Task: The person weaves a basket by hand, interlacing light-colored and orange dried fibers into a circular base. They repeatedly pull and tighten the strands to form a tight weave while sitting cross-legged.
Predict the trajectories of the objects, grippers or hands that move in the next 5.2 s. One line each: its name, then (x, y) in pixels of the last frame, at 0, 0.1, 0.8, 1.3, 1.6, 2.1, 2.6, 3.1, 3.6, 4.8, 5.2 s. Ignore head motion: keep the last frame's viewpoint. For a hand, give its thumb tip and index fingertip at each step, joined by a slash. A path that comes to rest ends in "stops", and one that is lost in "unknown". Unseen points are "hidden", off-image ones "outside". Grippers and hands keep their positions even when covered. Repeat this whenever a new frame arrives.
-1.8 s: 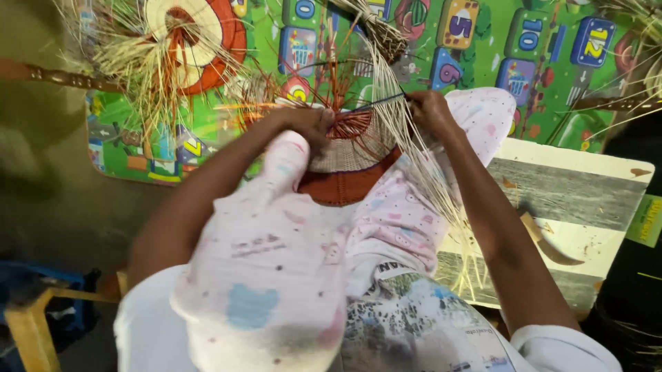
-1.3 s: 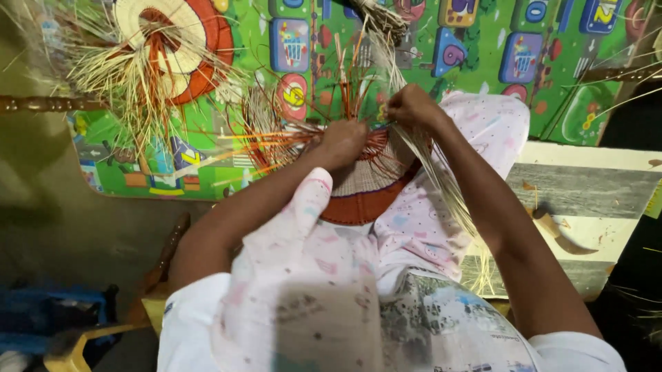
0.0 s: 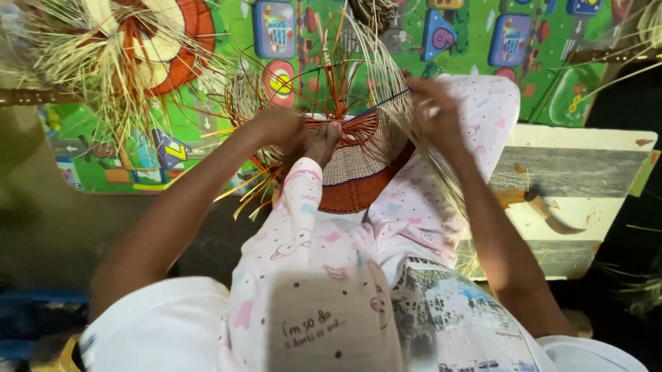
orange and cream woven basket base with purple stripe: (352, 157) (355, 157) (369, 155) (371, 146) (359, 153) stops
bunch of long pale fibers: (403, 119) (403, 119) (403, 119) (418, 110) (404, 106) (451, 95) (387, 42) (381, 49) (388, 49) (374, 52) (385, 56)
left hand: (312, 134)/(305, 140) (340, 104)/(333, 110) (386, 95)/(369, 101) (372, 28)/(376, 42) outside/(349, 11) (374, 111)/(378, 107) (378, 120)/(377, 116) (380, 110)/(373, 110) (381, 111)/(375, 110) (382, 114)/(375, 108) (389, 108)/(381, 106)
right hand: (414, 108)/(406, 92) (459, 96)/(452, 84) (506, 194)/(504, 185) (477, 223)/(476, 215) (493, 184)/(496, 183) (490, 91)/(495, 82) (385, 102)/(389, 101) (392, 111)/(393, 107) (391, 98)/(398, 95) (388, 98)/(393, 93) (391, 92)/(391, 89)

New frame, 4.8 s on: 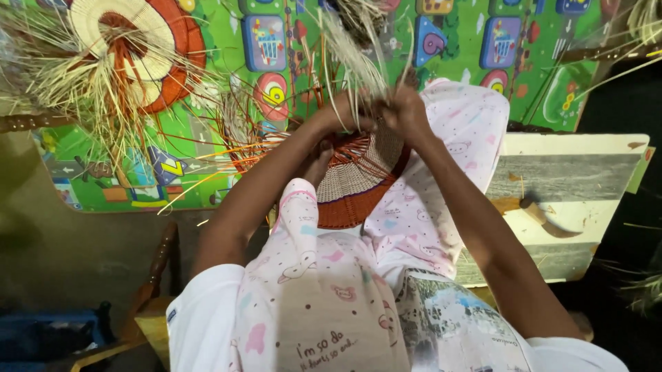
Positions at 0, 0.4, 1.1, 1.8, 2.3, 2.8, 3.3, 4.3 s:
bunch of long pale fibers: (362, 67) (373, 71) (373, 76) (369, 71) (369, 73) (365, 72) stops
left hand: (373, 128)/(366, 122) (380, 122)/(372, 120) (371, 127)/(368, 121) (377, 123)/(373, 113) (375, 122)/(372, 117) (376, 117)/(366, 116) (380, 118)/(370, 116) (388, 119)/(379, 114)
right hand: (378, 112)/(382, 107) (381, 108)/(380, 106) (376, 120)/(383, 117) (382, 126)/(382, 112) (376, 117)/(383, 115) (372, 110)/(378, 103) (379, 105)/(382, 101) (378, 99)/(385, 94)

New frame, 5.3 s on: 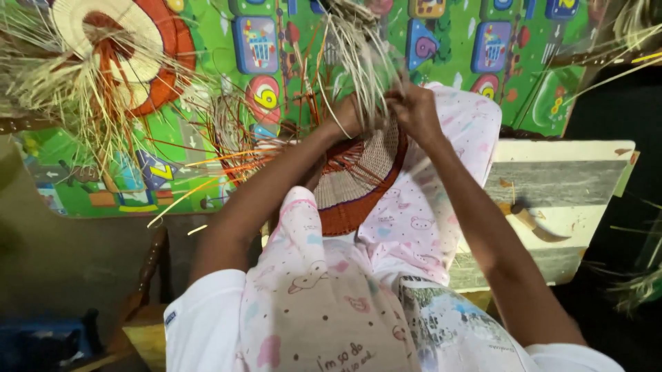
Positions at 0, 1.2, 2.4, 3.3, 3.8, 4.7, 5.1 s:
bunch of long pale fibers: (364, 77) (368, 76) (368, 74) (391, 53) (381, 124) (390, 139) (390, 139)
left hand: (387, 130)/(379, 122) (389, 124)/(378, 123) (394, 110)/(389, 111) (371, 61)/(367, 82) (346, 40)/(349, 57) (374, 92)/(377, 95) (379, 122)/(381, 114)
right hand: (384, 104)/(386, 99) (389, 102)/(390, 93) (398, 118)/(396, 115) (384, 98)/(382, 87) (472, 304)/(452, 298) (413, 97)/(404, 87) (434, 76)/(421, 87)

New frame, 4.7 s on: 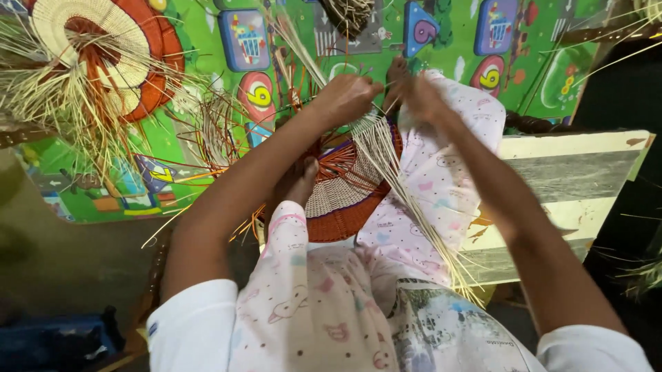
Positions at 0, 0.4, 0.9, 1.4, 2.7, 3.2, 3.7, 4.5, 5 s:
bunch of long pale fibers: (381, 150) (381, 150) (381, 150) (381, 150) (381, 150) (381, 150) (381, 150) (381, 150) (359, 137)
left hand: (367, 98)/(370, 100) (373, 131)/(375, 123) (390, 113)/(376, 116) (379, 113)/(377, 105) (399, 121)/(398, 107) (335, 152)/(342, 159) (261, 188)/(269, 191) (345, 93)/(351, 108) (348, 138)/(351, 140)
right hand: (409, 99)/(399, 89) (430, 79)/(417, 90) (396, 111)/(401, 117) (401, 107)/(390, 105) (397, 78)/(389, 82) (392, 123)/(392, 121) (332, 166)/(333, 161) (383, 114)/(382, 113) (340, 169)/(347, 163)

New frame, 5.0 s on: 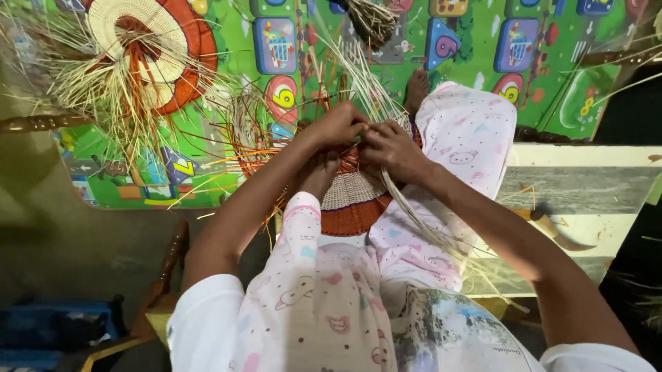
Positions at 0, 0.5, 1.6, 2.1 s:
bunch of long pale fibers: (383, 124) (394, 88) (375, 82) (370, 87)
left hand: (369, 130)/(372, 133) (371, 141)/(372, 138) (375, 139)/(371, 134) (372, 145)/(370, 135)
right hand: (360, 157)/(367, 153) (377, 142)/(378, 128) (383, 120)/(388, 118) (387, 135)/(386, 124)

